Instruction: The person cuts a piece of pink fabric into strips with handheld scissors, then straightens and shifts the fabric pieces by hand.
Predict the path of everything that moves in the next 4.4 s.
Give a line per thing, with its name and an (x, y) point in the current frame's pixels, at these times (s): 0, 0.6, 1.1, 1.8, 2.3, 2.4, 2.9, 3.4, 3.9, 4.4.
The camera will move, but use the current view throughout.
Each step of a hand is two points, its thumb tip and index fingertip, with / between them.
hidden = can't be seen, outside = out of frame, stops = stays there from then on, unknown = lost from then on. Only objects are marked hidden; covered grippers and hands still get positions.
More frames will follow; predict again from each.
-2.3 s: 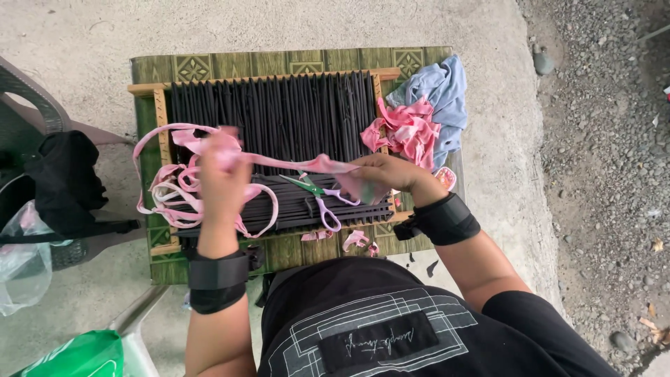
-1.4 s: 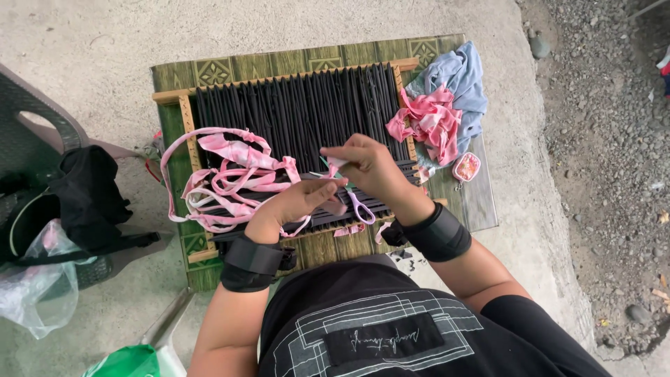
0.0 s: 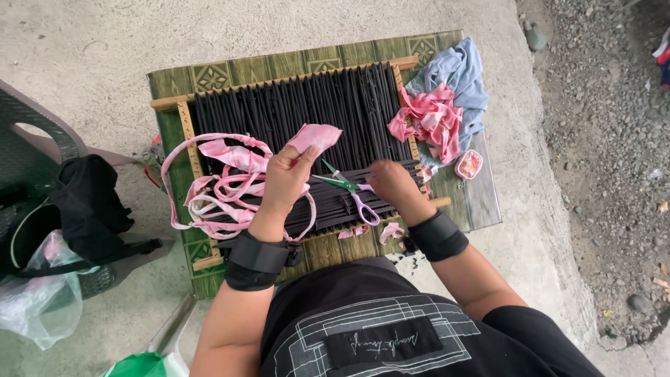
purple-handled scissors: (349, 186) (361, 192) (365, 183) (365, 164) (382, 140) (377, 138) (354, 205) (362, 196) (357, 193) (361, 202)
long pink fabric strip: (312, 139) (282, 138) (279, 128) (309, 137) (321, 149) (318, 143) (276, 107) (297, 119) (298, 122) (292, 117)
left hand: (314, 151)/(313, 163) (290, 147)/(286, 126) (302, 145)/(275, 100) (325, 166)/(324, 162) (336, 175)/(318, 138) (328, 170)/(301, 126) (312, 127)/(284, 92) (319, 137)/(275, 95) (323, 140)/(281, 104) (314, 141)/(305, 130)
right hand: (367, 181)/(368, 173) (387, 195)/(387, 191) (375, 210)/(364, 183) (369, 186)/(356, 177) (351, 165)/(362, 144) (349, 169)/(361, 144) (375, 236)/(356, 212) (378, 229)/(356, 209) (359, 216)/(358, 210) (366, 224)/(364, 213)

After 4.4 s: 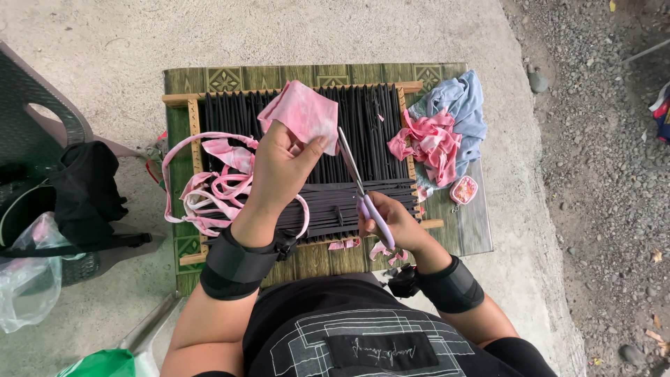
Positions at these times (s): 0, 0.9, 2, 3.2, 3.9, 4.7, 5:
purple-handled scissors: (362, 194) (358, 196) (356, 194) (355, 223) stops
long pink fabric strip: (304, 113) (297, 119) (303, 127) (303, 152) (277, 173) (324, 188) (324, 187)
left hand: (322, 138)/(314, 127) (326, 147)/(315, 127) (345, 167)/(331, 133) (350, 167)/(342, 132) (342, 183)/(348, 159) (314, 153)/(323, 126) (301, 148)/(326, 125)
right hand: (363, 224)/(362, 215) (359, 230)/(364, 221) (356, 220)/(360, 215) (363, 181)/(358, 167) (397, 152)/(398, 150) (352, 172)/(350, 174) (345, 175)/(345, 167)

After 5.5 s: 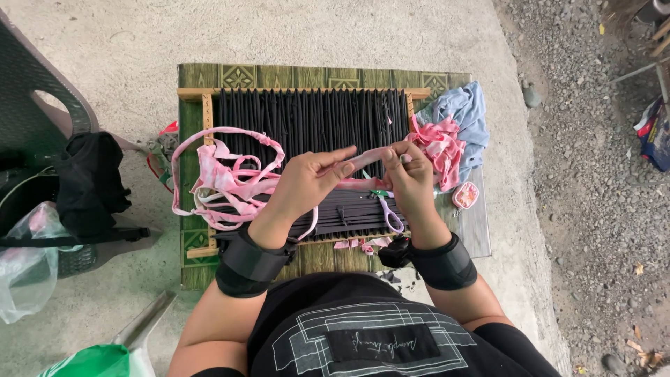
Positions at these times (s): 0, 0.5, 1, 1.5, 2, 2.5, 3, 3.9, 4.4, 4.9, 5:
long pink fabric strip: (356, 171) (282, 189) (283, 190) (276, 192) (275, 181) (274, 177) (275, 186) (273, 181) (271, 177) stops
left hand: (354, 168)/(353, 146) (356, 170)/(358, 164) (366, 175)/(354, 165) (359, 162)/(361, 165) (358, 163)/(354, 160) (350, 156)/(350, 162) (356, 160)/(364, 168) (353, 171)/(369, 171) (350, 169)/(368, 164) (354, 174)/(365, 169) (347, 167)/(358, 165)
right hand: (389, 152)/(385, 157) (378, 157)/(375, 160) (375, 165)/(375, 162) (376, 163)/(371, 133) (365, 176)/(364, 171) (356, 182)/(356, 172) (367, 176)/(366, 175) (369, 169)/(367, 155) (369, 173)/(372, 167) (361, 178)/(365, 169) (368, 170)/(371, 170)

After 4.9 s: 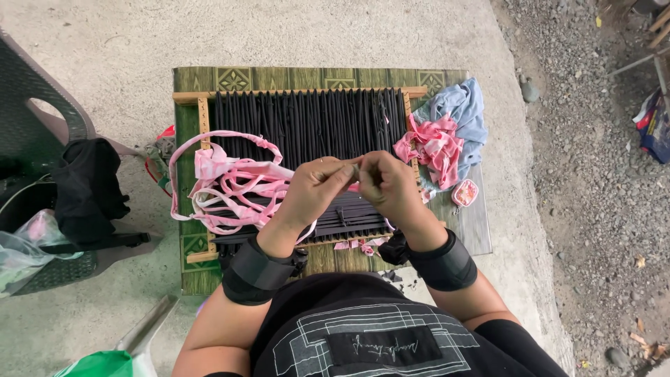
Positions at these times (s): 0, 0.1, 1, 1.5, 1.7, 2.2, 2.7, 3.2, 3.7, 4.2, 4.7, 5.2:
long pink fabric strip: (268, 172) (265, 176) (267, 180) (269, 174) (265, 172) (269, 173) (271, 179) (271, 176) (269, 170) (265, 171) (265, 173) (329, 185)
left hand: (353, 173)/(364, 168) (346, 166)/(358, 164) (354, 171)/(361, 167) (358, 183)/(373, 181) (365, 186)/(369, 180) (356, 176)/(369, 169) (355, 173)/(366, 165) (358, 183)/(362, 166) (354, 176)/(358, 168) (354, 175)/(354, 169) (327, 128)/(321, 133) (337, 144)/(333, 160)
right hand: (361, 177)/(364, 168) (367, 169)/(370, 169) (375, 165)/(375, 164) (364, 178)/(366, 170) (363, 181)/(361, 171) (366, 180)/(369, 173) (362, 185)/(368, 180) (365, 180)/(374, 178) (367, 189)/(369, 188) (376, 184)/(376, 182) (343, 198)/(347, 202) (380, 184)/(372, 191)

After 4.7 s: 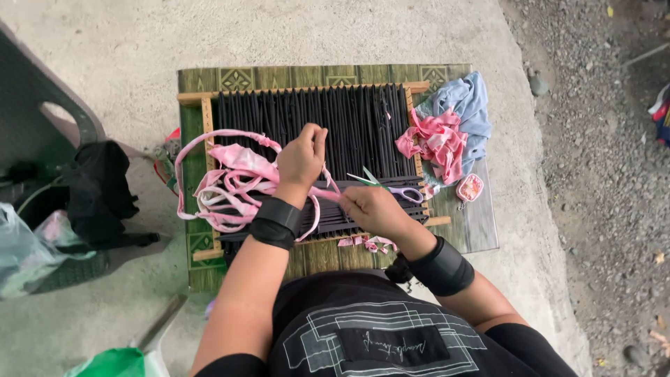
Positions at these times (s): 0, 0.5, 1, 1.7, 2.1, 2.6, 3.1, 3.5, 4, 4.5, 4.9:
purple-handled scissors: (381, 187) (381, 187) (383, 184) (429, 152) (396, 133) (377, 175) (374, 183) (377, 178) (376, 150) (424, 138) (366, 189)
long pink fabric strip: (264, 176) (329, 186) (325, 161) (329, 149) (351, 175) (334, 158) (341, 165) (340, 169) (284, 176) (276, 175) (249, 178)
left hand: (325, 129)/(319, 135) (336, 144)/(333, 161) (329, 162)/(335, 153) (335, 153)/(335, 148) (366, 184)/(359, 169) (330, 158)/(333, 152) (346, 167)/(337, 150) (346, 165)/(333, 150) (363, 186)/(346, 165) (360, 169)/(362, 166) (328, 151)/(330, 150)
right hand: (341, 199)/(346, 202) (380, 183)/(372, 191) (396, 205)/(402, 191) (420, 184)/(406, 166) (375, 174)/(387, 157) (376, 221)/(379, 182) (377, 229)/(378, 204) (378, 210)/(380, 200) (358, 176)/(375, 159) (376, 163)/(395, 147) (372, 231)/(371, 198)

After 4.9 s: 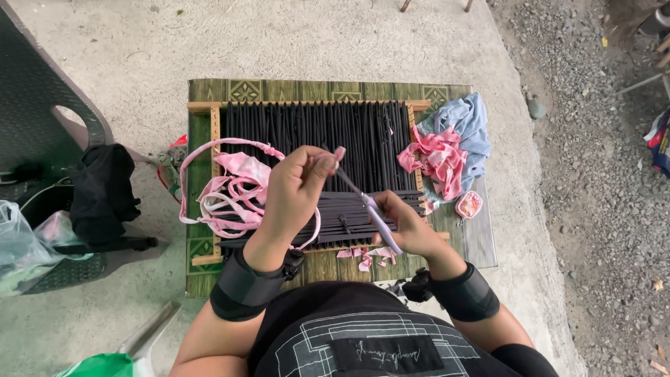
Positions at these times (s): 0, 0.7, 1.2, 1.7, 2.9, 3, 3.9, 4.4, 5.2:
purple-handled scissors: (365, 199) (376, 197) (390, 164) (380, 170) stops
long pink fabric strip: (251, 183) (260, 188) (251, 197) (263, 201) (297, 186) (301, 191) (284, 186) (300, 166) (327, 171)
left hand: (329, 160)/(331, 159) (338, 191)/(345, 196) (344, 177)/(351, 182) (371, 192)/(375, 186) (26, 160)/(65, 163) (20, 175)/(73, 183) (342, 184)/(343, 189) (211, 133)/(207, 143) (323, 161)/(335, 174)
right hand: (370, 240)/(371, 208) (379, 229)/(394, 201) (385, 196)/(404, 179) (368, 204)/(364, 187) (549, 193)/(541, 191) (573, 206)/(570, 203) (386, 187)/(377, 174) (391, 198)/(387, 199) (357, 194)/(354, 182)

